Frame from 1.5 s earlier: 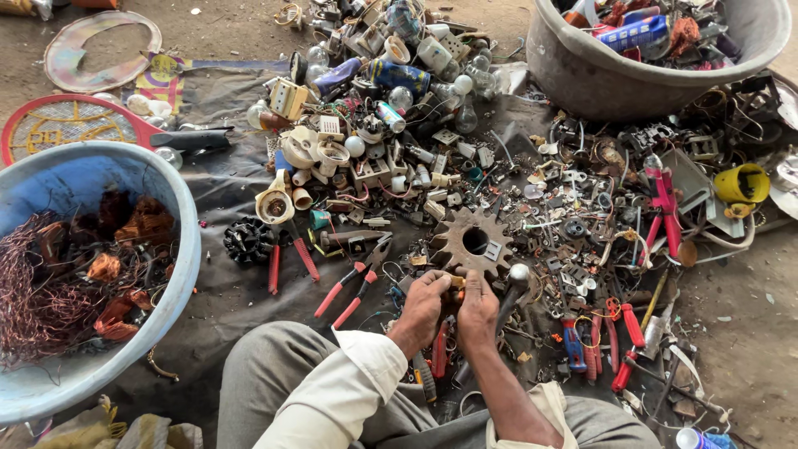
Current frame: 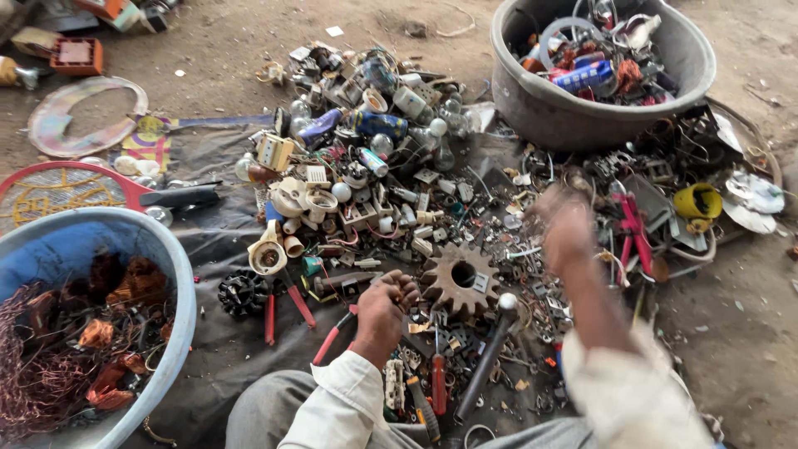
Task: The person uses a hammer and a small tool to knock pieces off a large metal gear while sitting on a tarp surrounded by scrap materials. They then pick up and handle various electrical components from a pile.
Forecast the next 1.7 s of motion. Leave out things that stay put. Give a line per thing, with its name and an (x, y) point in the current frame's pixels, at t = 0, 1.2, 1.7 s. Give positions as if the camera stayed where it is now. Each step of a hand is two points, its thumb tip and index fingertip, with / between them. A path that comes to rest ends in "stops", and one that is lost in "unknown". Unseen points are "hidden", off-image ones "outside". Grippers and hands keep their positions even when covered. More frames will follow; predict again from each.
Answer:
left hand: (399, 285)/(402, 268) (232, 280)/(231, 287) (363, 274)/(361, 278)
right hand: (537, 193)/(537, 202) (458, 330)/(459, 319) (441, 348)/(440, 318)

